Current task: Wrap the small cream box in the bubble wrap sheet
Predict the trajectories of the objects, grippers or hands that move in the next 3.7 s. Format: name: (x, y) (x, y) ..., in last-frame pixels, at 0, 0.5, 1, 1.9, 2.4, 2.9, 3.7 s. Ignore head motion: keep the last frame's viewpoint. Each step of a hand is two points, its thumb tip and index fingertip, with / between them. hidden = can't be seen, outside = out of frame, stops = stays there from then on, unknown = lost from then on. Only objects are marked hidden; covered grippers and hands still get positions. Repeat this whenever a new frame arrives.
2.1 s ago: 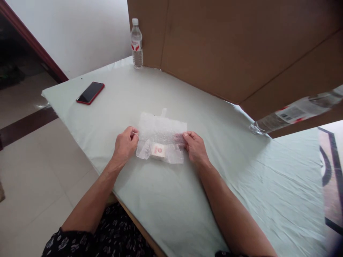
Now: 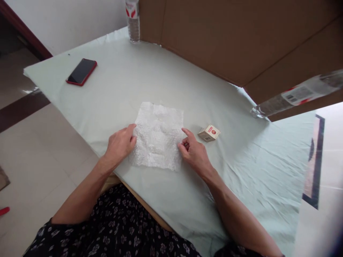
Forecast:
small cream box: (209, 133) (209, 133) (209, 133) (157, 132) stops
left hand: (132, 136)/(134, 127) (148, 143)/(149, 132) (145, 147)/(146, 132) (146, 144)/(146, 131) (146, 144)/(146, 132) (144, 157)/(149, 152) (142, 153)/(148, 154)
right hand: (178, 144)/(179, 129) (171, 150)/(171, 137) (194, 138)/(195, 128) (156, 139)/(152, 125) (160, 140)/(156, 126) stops

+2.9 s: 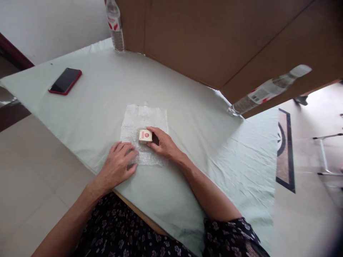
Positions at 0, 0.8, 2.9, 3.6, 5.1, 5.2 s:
left hand: (133, 161)/(138, 155) (131, 156)/(137, 157) (136, 157)/(139, 158) (137, 155)/(139, 157) (142, 134)/(141, 137) (142, 134)/(141, 137)

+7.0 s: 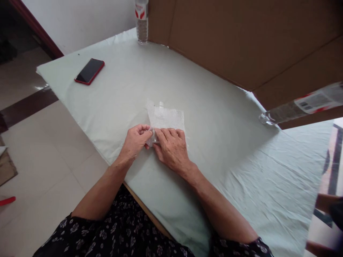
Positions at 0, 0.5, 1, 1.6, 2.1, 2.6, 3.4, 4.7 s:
bubble wrap sheet: (164, 124) (167, 123) (171, 128) (168, 127) (164, 125) (165, 126) (165, 128) (164, 142)
left hand: (154, 132)/(153, 131) (158, 139)/(162, 140) (160, 138)/(163, 136) (161, 139)/(163, 139) (160, 142)/(162, 126) (161, 138)/(165, 127) (162, 138)/(165, 132) (156, 142)/(159, 136)
right hand: (155, 142)/(153, 130) (172, 140)/(166, 136) (177, 137)/(186, 127) (169, 131)/(179, 116) (165, 143)/(166, 122) (178, 130)/(180, 120) (163, 121)/(163, 124) (166, 143)/(159, 136)

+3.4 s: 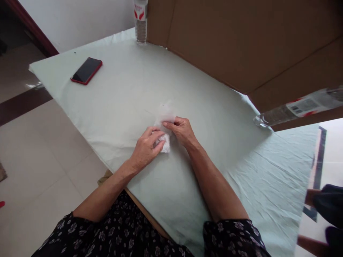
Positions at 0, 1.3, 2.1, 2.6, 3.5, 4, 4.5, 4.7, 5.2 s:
small cream box: (163, 143) (163, 147) (161, 147) (158, 147) stops
bubble wrap sheet: (165, 130) (164, 144) (161, 142) (158, 141) stops
left hand: (162, 140)/(165, 133) (156, 144)/(158, 138) (161, 147)/(162, 129) (159, 144)/(155, 126) (158, 144)/(155, 125) (158, 145)/(154, 124) (157, 145)/(153, 124) (157, 144)/(153, 124) (158, 143)/(155, 128)
right hand: (163, 123)/(163, 126) (166, 145)/(159, 138) (159, 150)/(160, 137) (158, 148)/(161, 132) (160, 148)/(165, 131) (160, 147)/(166, 131) (164, 143)/(164, 131) (164, 130)/(162, 132) (160, 126)/(161, 131)

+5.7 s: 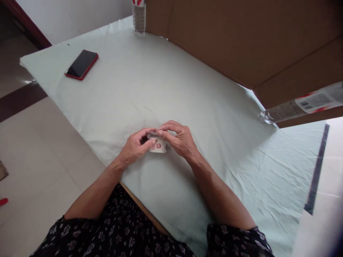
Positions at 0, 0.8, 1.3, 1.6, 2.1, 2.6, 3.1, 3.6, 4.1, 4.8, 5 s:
small cream box: (158, 145) (155, 143) (156, 142) (156, 142) (165, 134) (165, 134) (159, 140) stops
bubble wrap sheet: (158, 142) (154, 142) (156, 141) (156, 142) (163, 134) (164, 134) (158, 140) stops
left hand: (156, 140)/(157, 131) (149, 138)/(155, 133) (149, 138)/(155, 134) (149, 139)/(154, 134) (151, 138)/(152, 128) (149, 138)/(152, 130) (150, 139)/(151, 127) (151, 140)/(153, 128) (151, 141)/(155, 129) (151, 140)/(154, 128) (157, 142)/(155, 126)
right hand: (156, 129)/(155, 134) (157, 139)/(151, 138) (160, 150)/(162, 133) (153, 151)/(155, 127) (161, 143)/(167, 124) (162, 143)/(171, 121) (156, 149)/(162, 126) (164, 143)/(163, 136) (163, 141)/(160, 138) (162, 138)/(159, 141) (162, 133)/(160, 137)

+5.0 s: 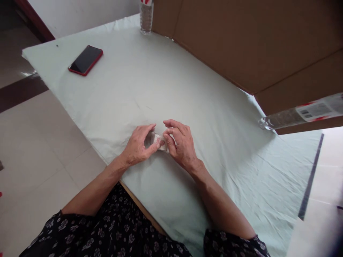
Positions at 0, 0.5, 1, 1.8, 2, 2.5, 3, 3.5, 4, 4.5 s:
small cream box: (161, 143) (160, 144) (162, 152) (160, 148) (160, 148) (160, 148) (160, 148) (160, 148) (173, 136) (220, 140)
bubble wrap sheet: (160, 142) (163, 138) (163, 137) (165, 134) (165, 133) (165, 134) (167, 125) (165, 137) stops
left hand: (159, 142)/(157, 126) (160, 151)/(160, 121) (158, 143)/(161, 131) (152, 136)/(152, 121) (150, 133)/(146, 126) (149, 130)/(147, 132) (143, 121)/(142, 111) (148, 155)/(152, 146) (157, 162)/(161, 132) (155, 162)/(160, 135)
right hand: (165, 134)/(163, 137) (175, 109)/(174, 116) (183, 92)/(178, 99) (175, 122)/(172, 126) (173, 122)/(171, 126) (177, 120)/(175, 124) (192, 115)/(191, 112) (176, 173)/(169, 164) (173, 141)/(173, 128) (195, 146)/(198, 136)

